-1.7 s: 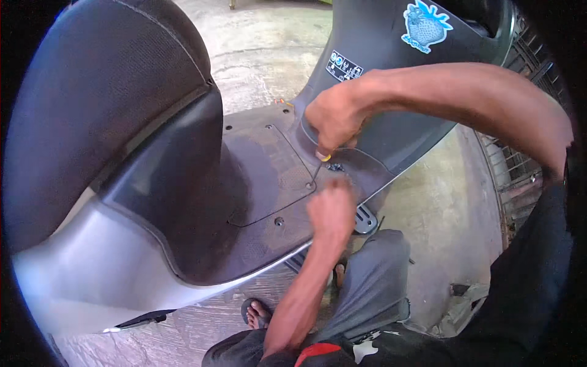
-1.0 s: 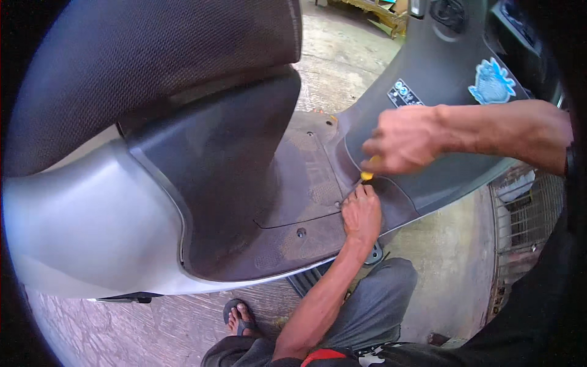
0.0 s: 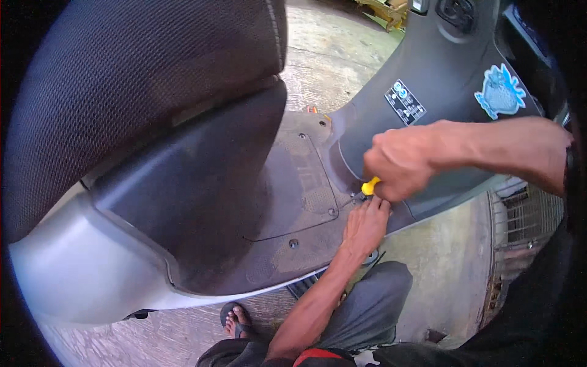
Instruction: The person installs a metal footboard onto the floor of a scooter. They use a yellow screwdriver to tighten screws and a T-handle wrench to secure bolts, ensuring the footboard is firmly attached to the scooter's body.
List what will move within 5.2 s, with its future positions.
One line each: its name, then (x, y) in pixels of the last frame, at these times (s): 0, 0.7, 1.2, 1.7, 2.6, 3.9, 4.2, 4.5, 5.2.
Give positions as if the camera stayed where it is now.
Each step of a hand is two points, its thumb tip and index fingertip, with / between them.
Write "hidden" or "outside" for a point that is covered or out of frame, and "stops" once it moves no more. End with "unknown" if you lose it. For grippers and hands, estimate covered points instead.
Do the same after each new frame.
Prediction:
yellow-handled screwdriver: (369, 188) (372, 181) (371, 190) (372, 188) (360, 132) (328, 122) (319, 118) (316, 112) (321, 92)
left hand: (388, 212)/(381, 210) (389, 210)/(385, 203) (312, 176)/(308, 168) (309, 177)/(305, 167) (309, 147)/(306, 137) (294, 145)/(296, 127) (296, 144)/(296, 130) (308, 129)/(301, 121) (301, 122)/(298, 119)
right hand: (387, 187)/(389, 177) (381, 196)/(388, 175) (393, 189)/(390, 171) (387, 192)/(390, 181) (376, 141)/(367, 127) (340, 117)/(347, 115) (327, 112)/(333, 108) (325, 97)/(315, 96) (312, 68)/(327, 75)

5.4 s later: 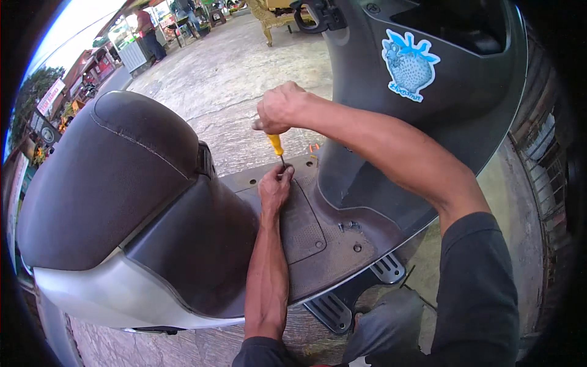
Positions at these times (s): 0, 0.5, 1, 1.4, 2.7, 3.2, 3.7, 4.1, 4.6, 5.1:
yellow-handled screwdriver: (276, 144) (274, 145) (275, 141) (267, 147) (270, 146) (279, 142) (461, 288) (405, 297) (416, 296) (428, 296)
black and silver metal footboard: (354, 288) (354, 288) (354, 288) (354, 288) (354, 288) (354, 288) (354, 288) (359, 280) (377, 308) (369, 305)
left hand: (289, 169)/(287, 168) (285, 169)/(285, 169) (281, 168)/(283, 170) (277, 167)/(278, 171) (278, 170)/(280, 175) (282, 169)/(284, 171) (388, 231)/(401, 198) (351, 296)/(338, 279) (375, 309)/(369, 287) (359, 330)/(358, 284)
right hand: (260, 123)/(272, 114) (252, 134)/(266, 122) (263, 123)/(271, 116) (258, 133)/(267, 127) (266, 129)/(268, 124) (243, 105)/(247, 116) (495, 258)/(505, 261) (397, 268)/(407, 260) (418, 321)/(421, 314) (420, 271)/(422, 268)

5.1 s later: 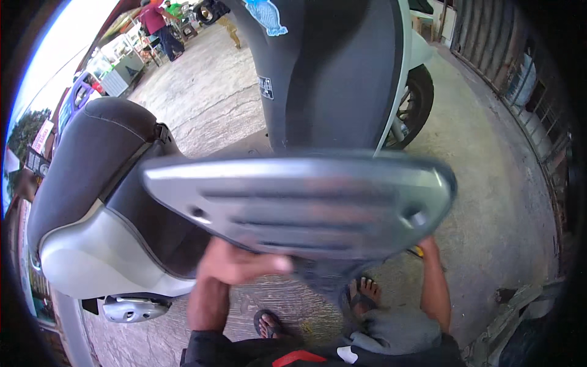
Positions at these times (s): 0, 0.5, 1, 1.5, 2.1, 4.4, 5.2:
black and silver metal footboard: (316, 248) (175, 199) (131, 187) (174, 167) (227, 194) (214, 178) (220, 181)
black T-handle wrench: (383, 246) (383, 246) (383, 246) (383, 246) (383, 246) (314, 143) (301, 140)
bunch of small metal bolts: (293, 180) (289, 178) (333, 176) hidden hidden hidden hidden
left hand: (289, 264)/(284, 216) (127, 168)/(134, 164) (88, 178)/(85, 176) (134, 125)/(139, 115) (210, 154)/(203, 158) (269, 238)/(276, 213) (269, 218)/(269, 190)
right hand: (401, 224)/(404, 222) (302, 187)/(286, 181) (328, 172)/(327, 166) (295, 200)/(289, 201) (297, 234)/(297, 242) (399, 17)/(358, 61) (264, 86)/(279, 105)

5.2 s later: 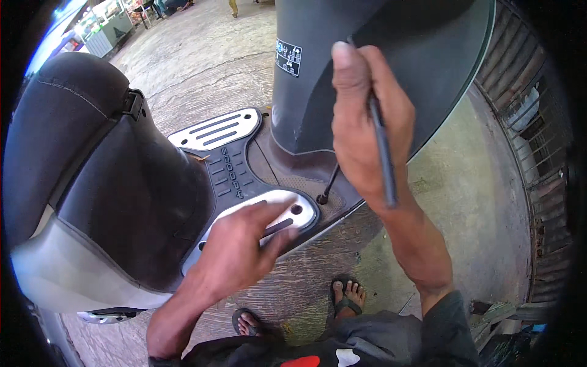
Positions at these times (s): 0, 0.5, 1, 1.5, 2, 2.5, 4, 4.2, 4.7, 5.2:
black T-handle wrench: (353, 138) (356, 138) (377, 69) (358, 149) (344, 145) (330, 138) (314, 115) (320, 127) (324, 122) (319, 117)
left hand: (287, 228)/(291, 191) (393, 117)/(363, 45) (373, 107)/(327, 69) (301, 135)/(294, 114) (338, 167)/(335, 160) (322, 176)/(316, 168) (319, 167)/(312, 152) (325, 173)/(320, 149) (327, 167)/(316, 164) (321, 171)/(320, 158)
right hand: (340, 52)/(341, 84) (315, 75)/(314, 58) (350, 85)/(296, 87) (329, 47)/(337, 86) (304, 84)/(308, 78) (369, 53)/(317, 84) (316, 112)/(305, 90) (326, 110)/(307, 108) (335, 105)/(311, 101) (319, 126)/(309, 98)

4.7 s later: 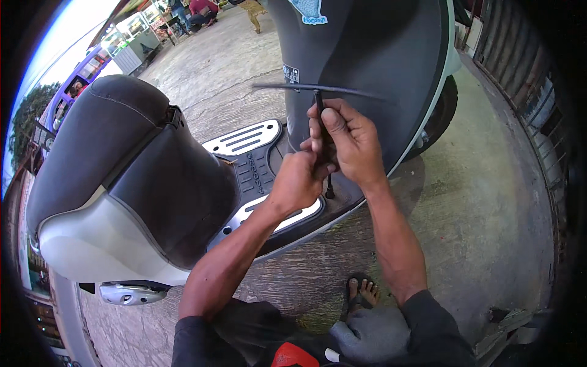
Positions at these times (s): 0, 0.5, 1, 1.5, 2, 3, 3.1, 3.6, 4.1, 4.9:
black T-handle wrench: (322, 128) (318, 125) (325, 130) (196, 89) (203, 96) (229, 95) (230, 94) (330, 141) (327, 136) (334, 140)
left hand: (332, 166)/(324, 165) (328, 170)/(328, 160) (331, 164)/(325, 158) (225, 70)/(237, 90) (232, 76)/(246, 94) (259, 90)/(267, 106) (261, 90)/(268, 106) (326, 113)/(338, 107) (329, 129)/(330, 113) (343, 156)/(331, 134)
right hand: (324, 114)/(309, 113) (312, 131)/(306, 111) (308, 139)/(305, 114) (340, 188)/(341, 186) (341, 188)/(342, 186) (336, 186)/(336, 181) (335, 187)/(337, 183) (318, 169)/(327, 161) (317, 167)/(320, 161) (321, 175)/(327, 166)

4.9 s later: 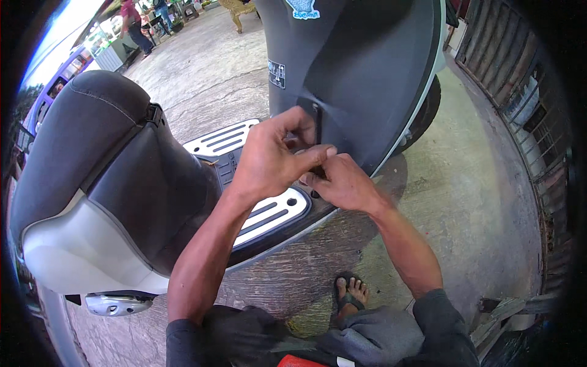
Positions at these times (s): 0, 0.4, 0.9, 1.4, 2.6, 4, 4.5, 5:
black T-handle wrench: (318, 138) (307, 131) (236, 92) (232, 94) (300, 124) (293, 138) (324, 153) (445, 193)
left hand: (328, 153)/(315, 132) (325, 146)/(317, 118) (240, 84)/(238, 71) (241, 87)/(238, 71) (305, 125)/(298, 118) (332, 150)/(307, 126) (331, 166)/(320, 130) (313, 194)/(306, 190)
right hand: (305, 174)/(310, 165) (305, 173)/(308, 162) (321, 189)/(320, 184) (318, 186)/(318, 184) (308, 174)/(309, 162) (305, 181)/(303, 170) (317, 165)/(315, 153) (412, 198)/(410, 186)

